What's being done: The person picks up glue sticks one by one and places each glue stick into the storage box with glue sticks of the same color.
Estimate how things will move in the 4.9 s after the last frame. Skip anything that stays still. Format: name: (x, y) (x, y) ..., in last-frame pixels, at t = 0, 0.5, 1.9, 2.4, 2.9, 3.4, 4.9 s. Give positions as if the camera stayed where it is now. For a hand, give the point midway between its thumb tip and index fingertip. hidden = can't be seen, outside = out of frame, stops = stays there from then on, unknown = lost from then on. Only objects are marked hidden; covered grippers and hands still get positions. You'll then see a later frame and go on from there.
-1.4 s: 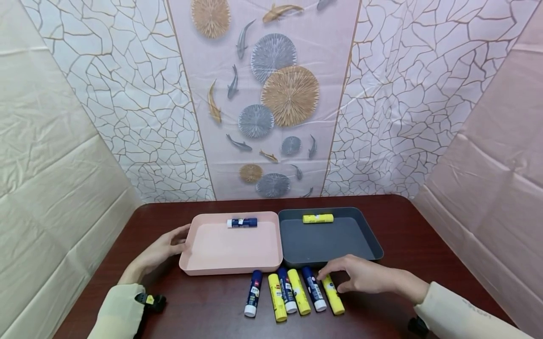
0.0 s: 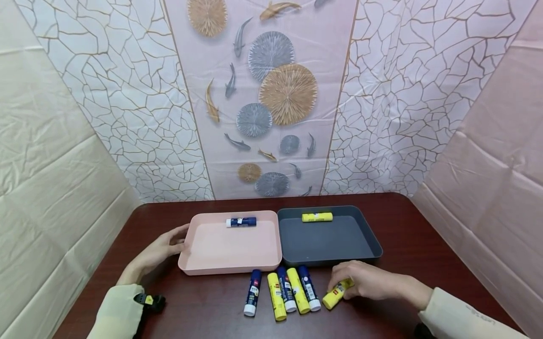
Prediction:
yellow glue stick: (338, 293) (339, 287) (334, 237) (331, 225) (326, 219) (322, 220) (318, 224)
right hand: (339, 295) (339, 289) (334, 237) (332, 225) (325, 219) (322, 220) (318, 222)

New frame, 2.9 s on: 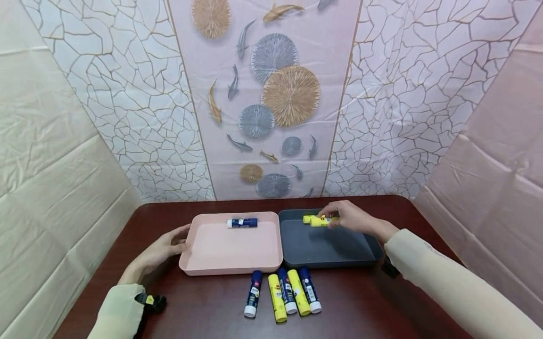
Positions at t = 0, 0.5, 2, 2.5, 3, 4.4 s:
right hand: (326, 221) (323, 222) (320, 224) (320, 224) (321, 219) (316, 248)

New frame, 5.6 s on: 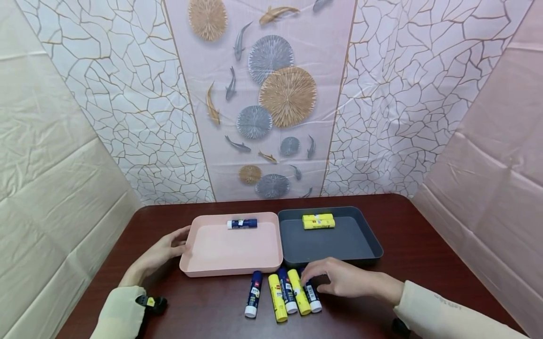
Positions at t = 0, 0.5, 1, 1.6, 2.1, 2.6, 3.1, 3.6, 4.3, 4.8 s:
blue glue stick with white base: (311, 293) (316, 297) (325, 296) (328, 289) (326, 285) (327, 285) (321, 271) (310, 253) (292, 239) (276, 232)
right hand: (313, 287) (317, 291) (328, 292) (330, 290) (327, 285) (327, 284) (322, 272) (310, 252) (292, 239) (278, 232)

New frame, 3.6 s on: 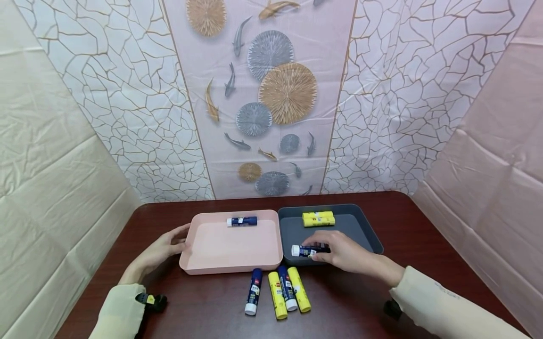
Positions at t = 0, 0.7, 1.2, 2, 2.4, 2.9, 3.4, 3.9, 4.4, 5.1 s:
blue glue stick with white base: (310, 250) (292, 236) (277, 229) (264, 226) (256, 224) (249, 222) (242, 222) (240, 221) (236, 223) (239, 230)
right hand: (310, 250) (292, 236) (278, 230) (267, 226) (259, 224) (254, 222) (250, 221) (245, 221) (241, 222) (243, 228)

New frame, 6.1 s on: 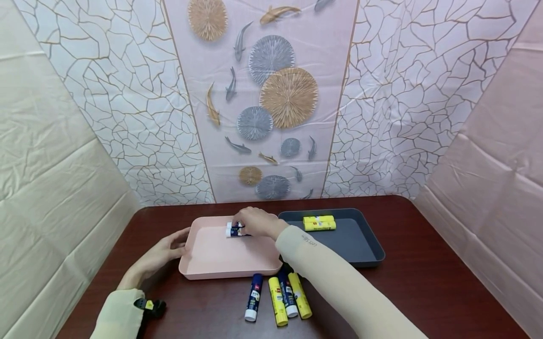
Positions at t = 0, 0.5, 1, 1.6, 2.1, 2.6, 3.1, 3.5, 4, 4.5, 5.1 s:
yellow glue stick: (300, 296) (300, 296) (300, 296) (300, 296) (300, 297) (304, 299) (309, 304) (314, 302) (326, 293) stops
right hand: (243, 228) (256, 236) (279, 252) (298, 281) (306, 290) (308, 294) (313, 297) (319, 300) (329, 293) (322, 291) (323, 291)

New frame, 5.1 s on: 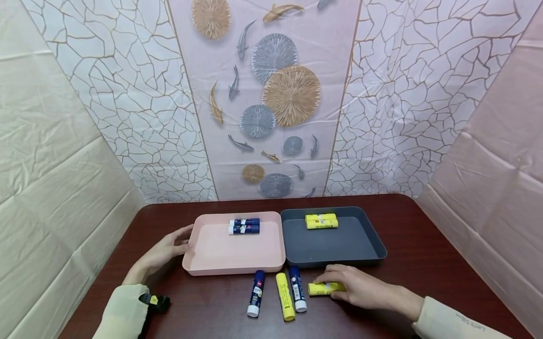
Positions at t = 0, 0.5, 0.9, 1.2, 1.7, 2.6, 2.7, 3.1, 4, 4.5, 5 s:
yellow glue stick: (327, 288) (328, 284) (329, 267) (333, 248) (333, 240) (330, 228) (329, 227) (326, 225) (322, 227) stops
right hand: (325, 288) (325, 285) (327, 266) (331, 248) (333, 240) (330, 227) (329, 226) (327, 224) (324, 226) stops

